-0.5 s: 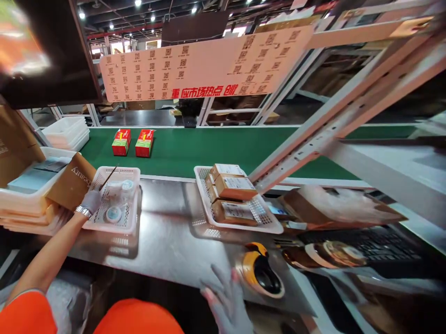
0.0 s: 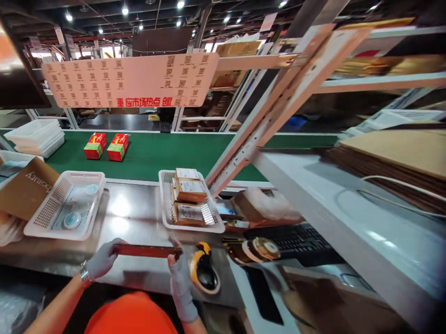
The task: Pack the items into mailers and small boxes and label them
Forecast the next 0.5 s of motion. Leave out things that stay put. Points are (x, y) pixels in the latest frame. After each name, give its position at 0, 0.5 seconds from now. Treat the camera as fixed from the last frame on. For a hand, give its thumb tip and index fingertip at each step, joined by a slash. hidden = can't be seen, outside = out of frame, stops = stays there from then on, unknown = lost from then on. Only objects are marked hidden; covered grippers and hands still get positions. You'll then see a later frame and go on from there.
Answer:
left hand: (121, 250)/(127, 244) (138, 237)/(130, 231)

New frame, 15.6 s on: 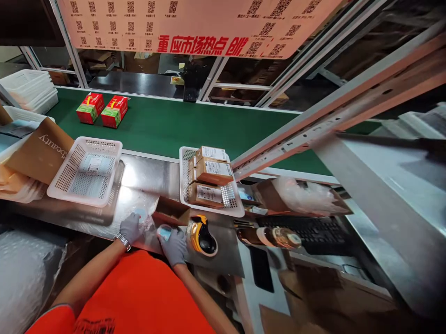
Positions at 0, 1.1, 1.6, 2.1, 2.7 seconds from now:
round light-blue container in clear wrap: (140, 217) (140, 218) (141, 216) (155, 212) (175, 207)
left hand: (143, 225)/(140, 219) (143, 228)/(142, 226) (143, 233)/(145, 231) unknown

